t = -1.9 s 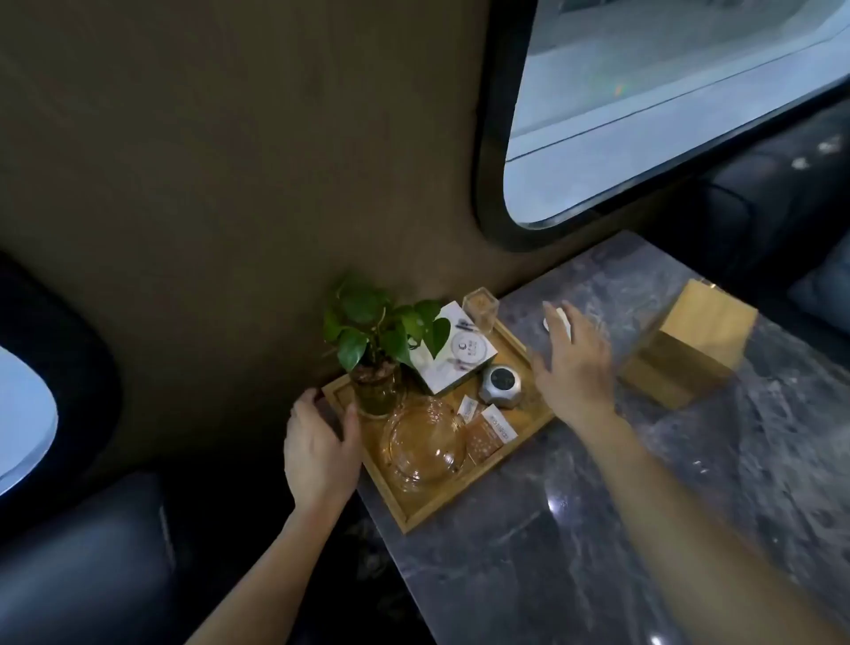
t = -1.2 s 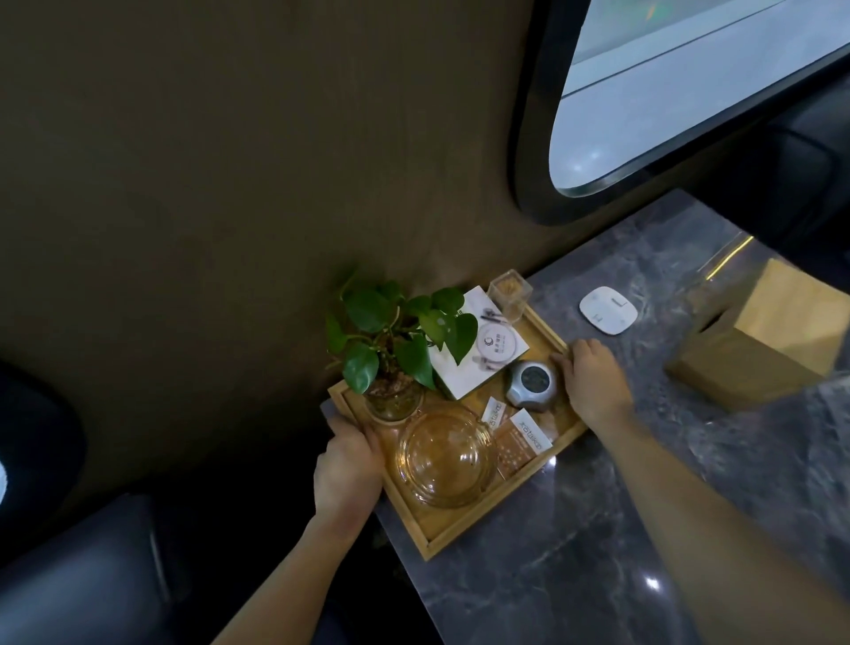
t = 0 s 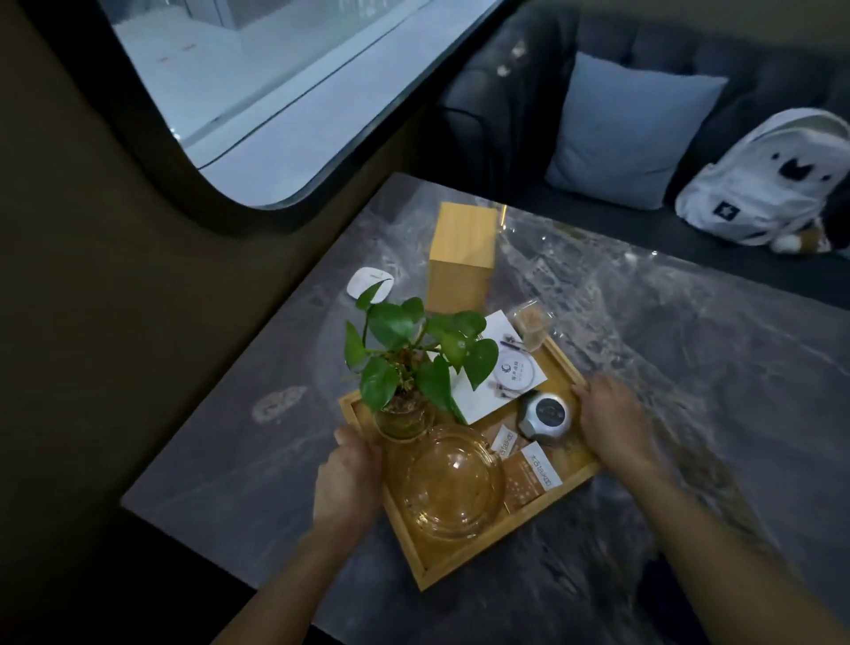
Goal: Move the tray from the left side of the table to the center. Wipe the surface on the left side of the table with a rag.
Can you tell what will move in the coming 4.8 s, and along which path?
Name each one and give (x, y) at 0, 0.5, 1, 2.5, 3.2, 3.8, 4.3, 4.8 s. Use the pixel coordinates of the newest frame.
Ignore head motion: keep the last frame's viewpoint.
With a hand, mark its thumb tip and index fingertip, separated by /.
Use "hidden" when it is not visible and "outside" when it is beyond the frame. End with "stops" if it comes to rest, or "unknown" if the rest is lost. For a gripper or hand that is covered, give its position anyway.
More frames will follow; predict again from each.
wooden tray with plant and small items: (470, 450) (524, 450) (527, 447) (537, 441) stops
purple rag: (664, 598) (664, 598) (664, 598) (633, 590) (443, 487) (370, 417) (372, 390) (337, 382)
left hand: (365, 439)/(360, 447) (431, 432)/(417, 435) (435, 425)/(418, 438) (467, 501)/(428, 466) (328, 503)/(285, 473) (272, 471)/(226, 448) (264, 478)/(236, 466) (220, 472)/(180, 462)
right hand: (577, 383)/(585, 391) (628, 405)/(634, 413) (631, 407)/(642, 414) (662, 635)/(666, 580) (438, 525)/(435, 472) (338, 424)/(353, 381) (349, 374)/(357, 366) (295, 360)/(294, 345)

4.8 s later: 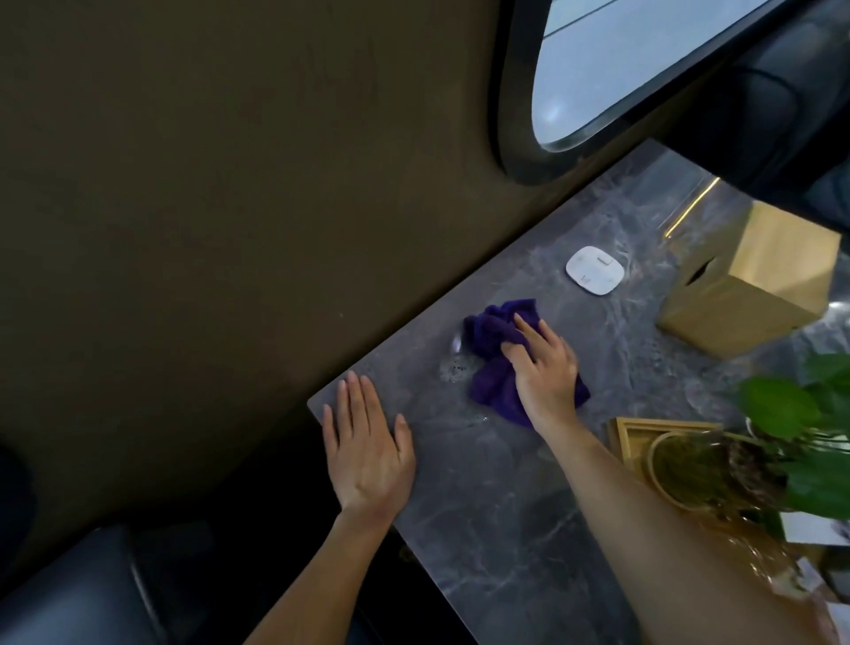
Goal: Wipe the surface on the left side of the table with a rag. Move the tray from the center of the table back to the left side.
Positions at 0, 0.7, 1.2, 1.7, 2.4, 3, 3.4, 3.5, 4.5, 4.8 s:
purple rag: (511, 362) (418, 442) (394, 516) (522, 389) (395, 513) (394, 592) (615, 622) outside outside outside
left hand: (397, 416)/(357, 386) (375, 353)/(369, 324) (395, 368)/(400, 338) (411, 376)/(397, 337) (411, 376)/(400, 337) (457, 407)/(445, 364) (693, 602)/(660, 534) outside/(702, 553) outside/(716, 559) (711, 564)/(636, 500)
right hand: (508, 333)/(505, 314) (382, 475)/(370, 457) (392, 531)/(366, 508) (491, 424)/(510, 348) (374, 552)/(359, 527) outside/(377, 631) outside outside outside outside

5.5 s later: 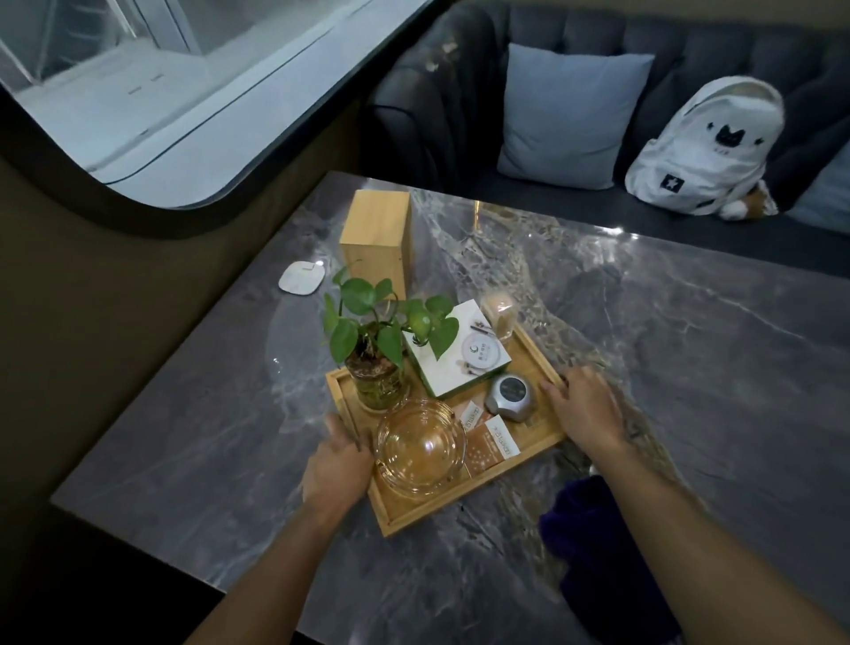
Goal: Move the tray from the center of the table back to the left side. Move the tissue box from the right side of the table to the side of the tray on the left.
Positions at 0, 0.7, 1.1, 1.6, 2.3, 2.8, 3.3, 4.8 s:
wooden tray with plant and small items: (446, 418) (429, 422) (336, 431) (211, 449) (178, 443) (174, 439) (172, 436) (178, 377)
left hand: (366, 425)/(348, 427) (330, 468)/(320, 455) (227, 481)/(233, 476) (108, 520)/(102, 537) (74, 520)/(65, 530) (90, 524)/(62, 524) (92, 527)/(71, 529) (371, 224)/(363, 220)
right hand: (545, 378)/(558, 378) (527, 371)/(537, 383) (433, 356)/(447, 366) (297, 344)/(316, 350) (251, 345)/(275, 343) (288, 351)/(308, 360) (285, 348)/(302, 358) (374, 217)/(406, 198)

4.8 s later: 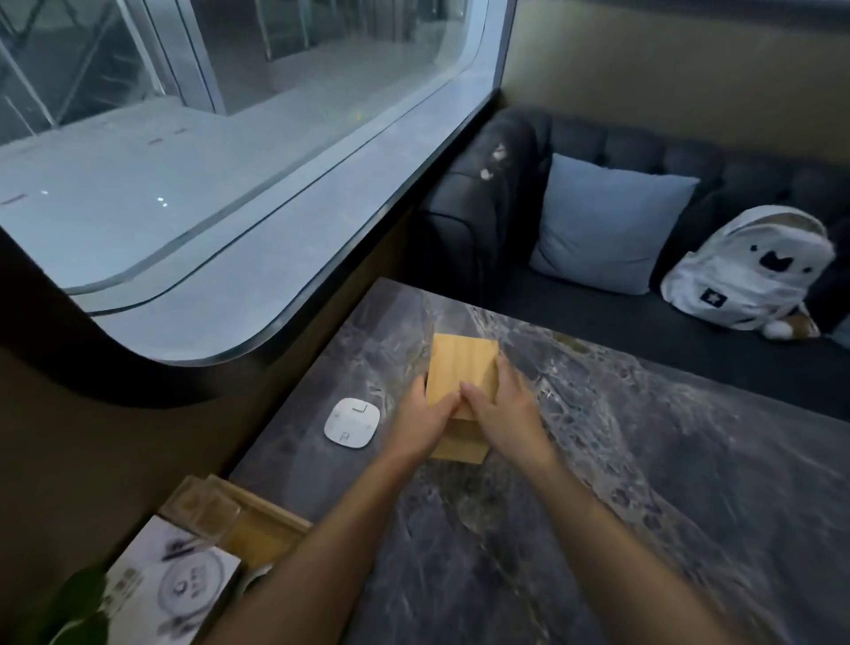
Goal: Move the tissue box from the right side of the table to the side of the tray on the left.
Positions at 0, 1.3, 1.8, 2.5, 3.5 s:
wooden tissue box: (461, 394) (516, 420) (485, 422) (353, 465) (293, 444)
left hand: (462, 388)/(443, 371) (484, 415)/(478, 403) (461, 414)/(453, 392) (301, 456)/(303, 440) (320, 490)/(281, 446)
right hand: (464, 379)/(497, 350) (544, 415)/(549, 402) (507, 416)/(513, 399) (368, 465)/(389, 435) (317, 427)/(343, 403)

